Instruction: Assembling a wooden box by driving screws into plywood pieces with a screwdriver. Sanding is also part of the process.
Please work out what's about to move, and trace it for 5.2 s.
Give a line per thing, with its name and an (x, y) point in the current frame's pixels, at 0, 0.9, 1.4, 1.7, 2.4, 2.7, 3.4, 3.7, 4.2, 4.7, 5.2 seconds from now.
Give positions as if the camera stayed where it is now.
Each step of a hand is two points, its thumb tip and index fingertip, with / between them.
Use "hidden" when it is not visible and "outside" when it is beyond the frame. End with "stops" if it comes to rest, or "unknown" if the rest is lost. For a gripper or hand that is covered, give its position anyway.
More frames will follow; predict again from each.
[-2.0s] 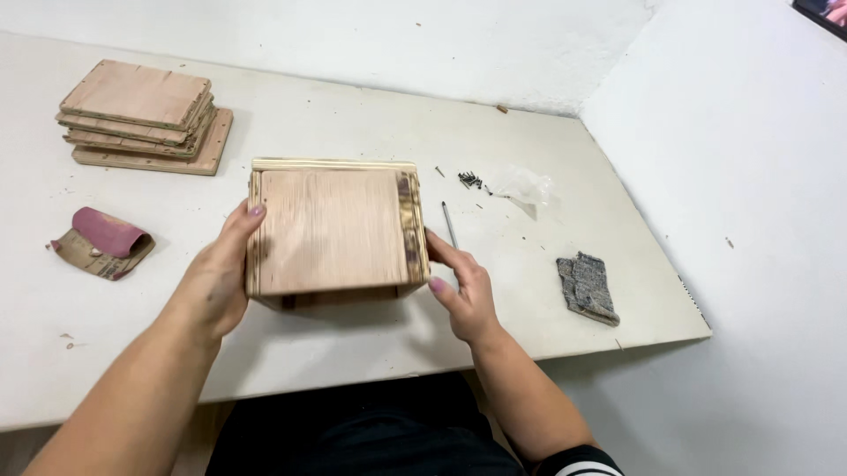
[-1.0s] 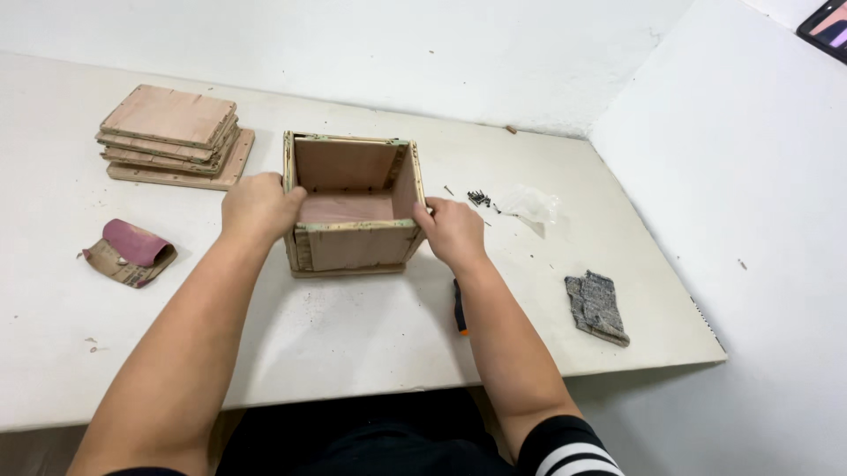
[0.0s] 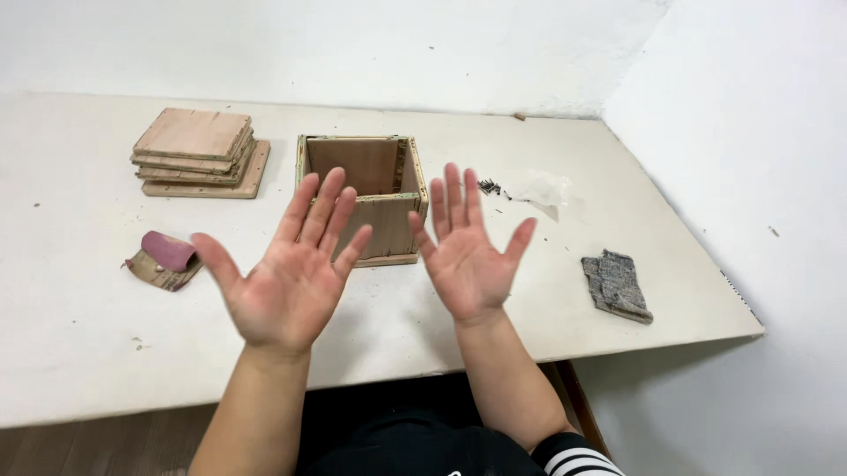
black and orange screwdriver: (418, 201) (418, 201) (418, 201) (457, 233) (456, 264) (444, 264) (435, 269) (431, 253) (437, 269) (439, 258) (434, 241)
left hand: (193, 240)/(317, 177) (381, 265)/(352, 188) (389, 263)/(364, 192) (422, 236)/(403, 184) (390, 269)/(382, 228) stops
right hand: (536, 219)/(469, 169) (398, 244)/(435, 179) (446, 261)/(462, 234) (464, 302)/(485, 279) (517, 337)/(506, 339) (508, 336)/(498, 343) (506, 336)/(485, 347) (504, 339)/(500, 325) (508, 334)/(484, 343) (524, 316)/(493, 328) (511, 332)/(514, 305)

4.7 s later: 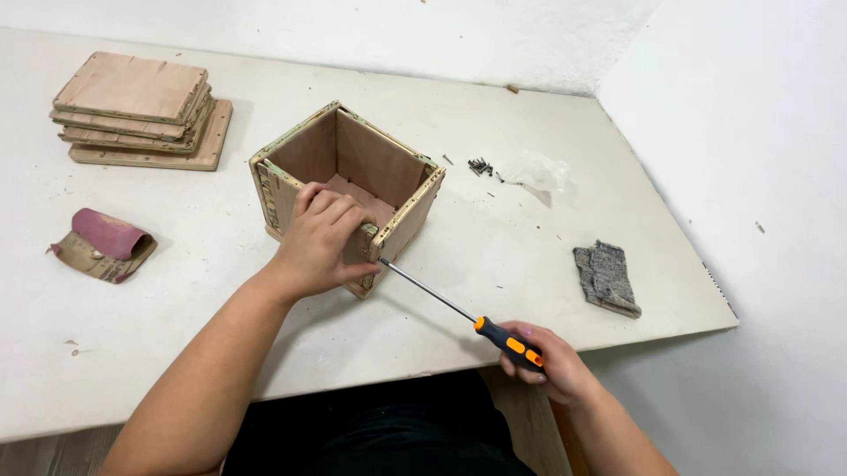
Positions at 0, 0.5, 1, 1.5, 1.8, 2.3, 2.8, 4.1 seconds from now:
black and orange screwdriver: (470, 319) (477, 313) (483, 309) (483, 309) (478, 317) (479, 316) (482, 318) (493, 313)
right hand: (521, 326)/(487, 336) (511, 347)/(515, 317) (522, 325)/(528, 316) (524, 335)/(535, 315) (524, 330)/(503, 354) (523, 331)/(501, 349) (524, 329)/(505, 352) (529, 344)/(540, 317)

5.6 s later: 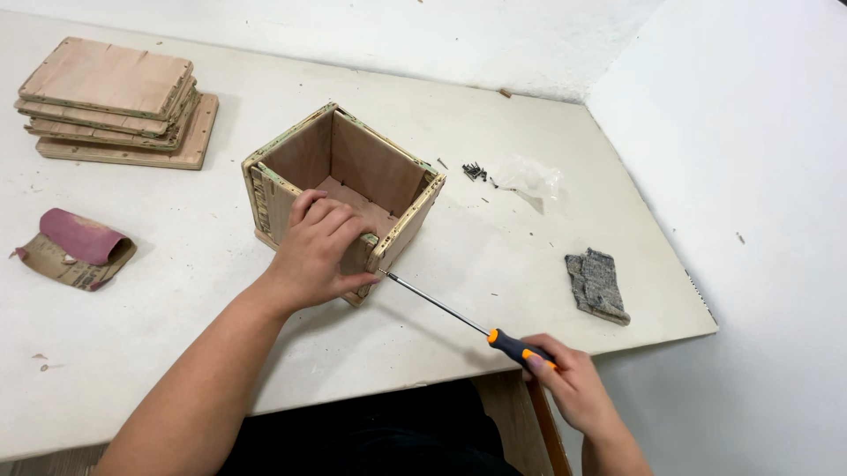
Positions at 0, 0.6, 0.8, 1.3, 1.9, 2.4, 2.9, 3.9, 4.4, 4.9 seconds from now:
black and orange screwdriver: (482, 331) (487, 322) (488, 324) (493, 327) (486, 326) (486, 327) (476, 324) (480, 326) (501, 322) (491, 321)
right hand: (530, 356)/(518, 352) (534, 354)/(534, 341) (527, 359)/(545, 332) (538, 355)/(545, 349) (523, 362)/(529, 330) (534, 353)/(519, 353) (522, 346)/(507, 349) (532, 361)/(520, 351) (544, 365)/(555, 344) (534, 360)/(544, 340)

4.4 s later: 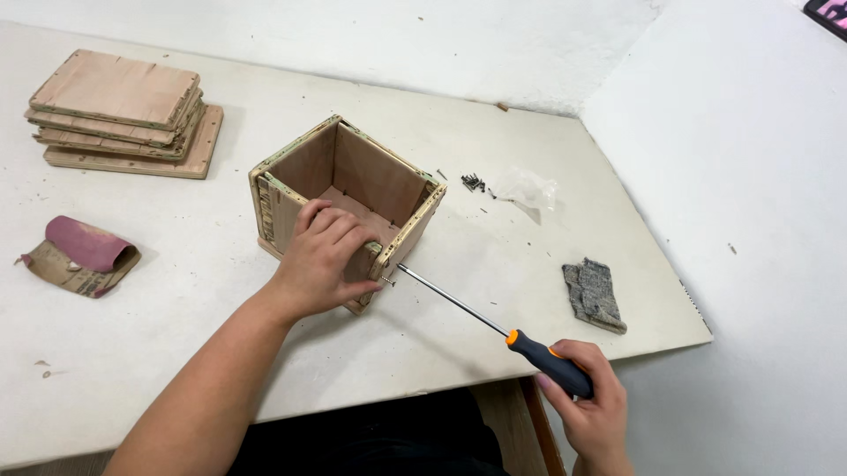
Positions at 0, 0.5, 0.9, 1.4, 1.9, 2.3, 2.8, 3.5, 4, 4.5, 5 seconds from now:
black and orange screwdriver: (502, 332) (492, 330) (488, 333) (490, 331) (487, 334) (492, 333) (492, 333) (488, 335) (490, 334) (493, 339) (474, 322)
left hand: (383, 288)/(375, 241) (384, 286)/(376, 242) (385, 288)/(377, 240) (384, 286)/(375, 241) (384, 287)/(376, 241) (385, 286)/(376, 241) (383, 286)/(374, 240) (385, 287)/(376, 240) (383, 286)/(374, 241) (381, 286)/(374, 237) (391, 266)/(378, 224)
right hand: (544, 374)/(555, 353) (534, 370)/(544, 350) (522, 380)/(540, 343) (526, 373)/(544, 343) (518, 376)/(541, 340) (528, 370)/(548, 345) (529, 369)/(549, 344) (532, 369)/(530, 349) (523, 372)/(540, 351) (542, 364)/(551, 347) (516, 344)/(518, 335)

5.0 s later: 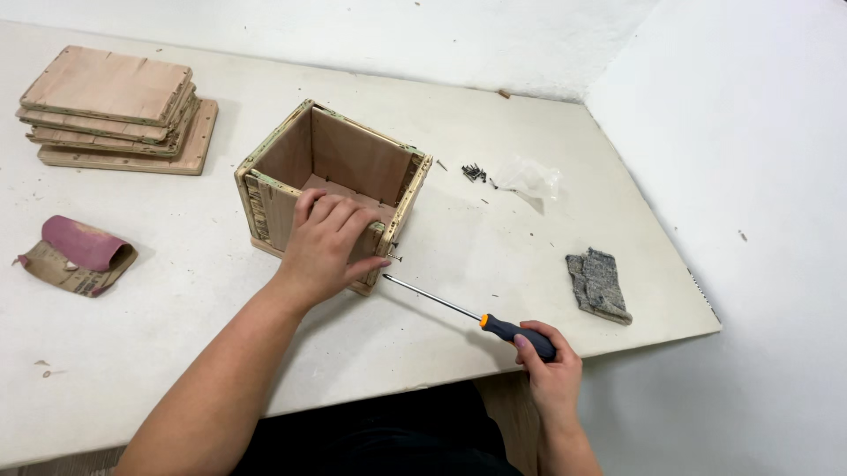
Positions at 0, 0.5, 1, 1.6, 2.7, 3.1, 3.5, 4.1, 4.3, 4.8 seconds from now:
black and orange screwdriver: (475, 317) (472, 315) (472, 318) (469, 321) (417, 254) stops
silver screw: (396, 258) (396, 258) (396, 258) (396, 258) (396, 258) (388, 237) (401, 231) (392, 229) (391, 239) (461, 196)
right hand: (519, 337)/(522, 328) (515, 335)/(515, 327) (516, 338)/(519, 330) (523, 329)/(503, 334) (426, 263)/(416, 264) (396, 263)/(398, 260) (395, 262)/(399, 259) (401, 266)/(399, 260) (398, 261)/(395, 272) (464, 205)/(467, 205)

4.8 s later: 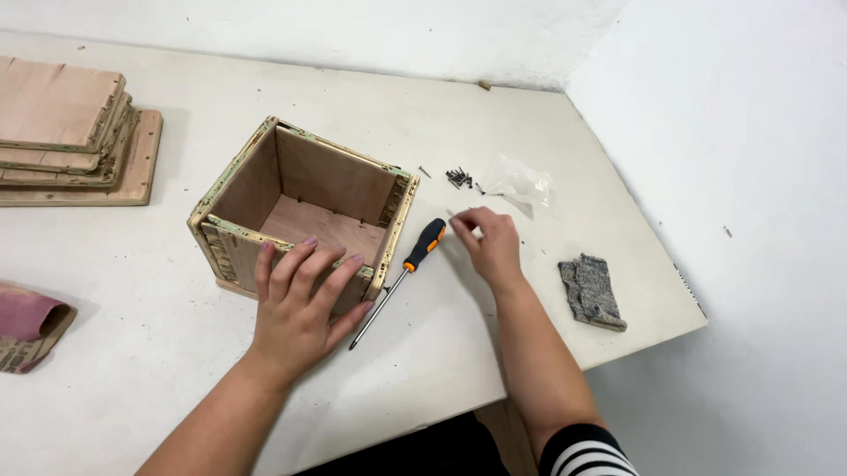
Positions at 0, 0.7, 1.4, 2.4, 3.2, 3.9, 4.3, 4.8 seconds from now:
open plywood box: (304, 216) (307, 217) (307, 220) (308, 221) (307, 220) (307, 221) (309, 229) (315, 236)
black and orange screwdriver: (402, 276) (402, 276) (402, 276) (402, 276) (402, 276) (402, 276) (406, 278) (421, 288)
silver screw: (450, 214) (470, 219) stops
black screw: (385, 290) (386, 292) (388, 290) (390, 289) (400, 292) (445, 217) (466, 222) (466, 222)
right hand: (452, 221)/(455, 219) (380, 294)/(384, 300) (388, 290)/(392, 286) (390, 297)/(390, 295) (402, 299)/(405, 299) (450, 224)/(450, 224) (433, 299)/(415, 280) (454, 283)/(449, 263)

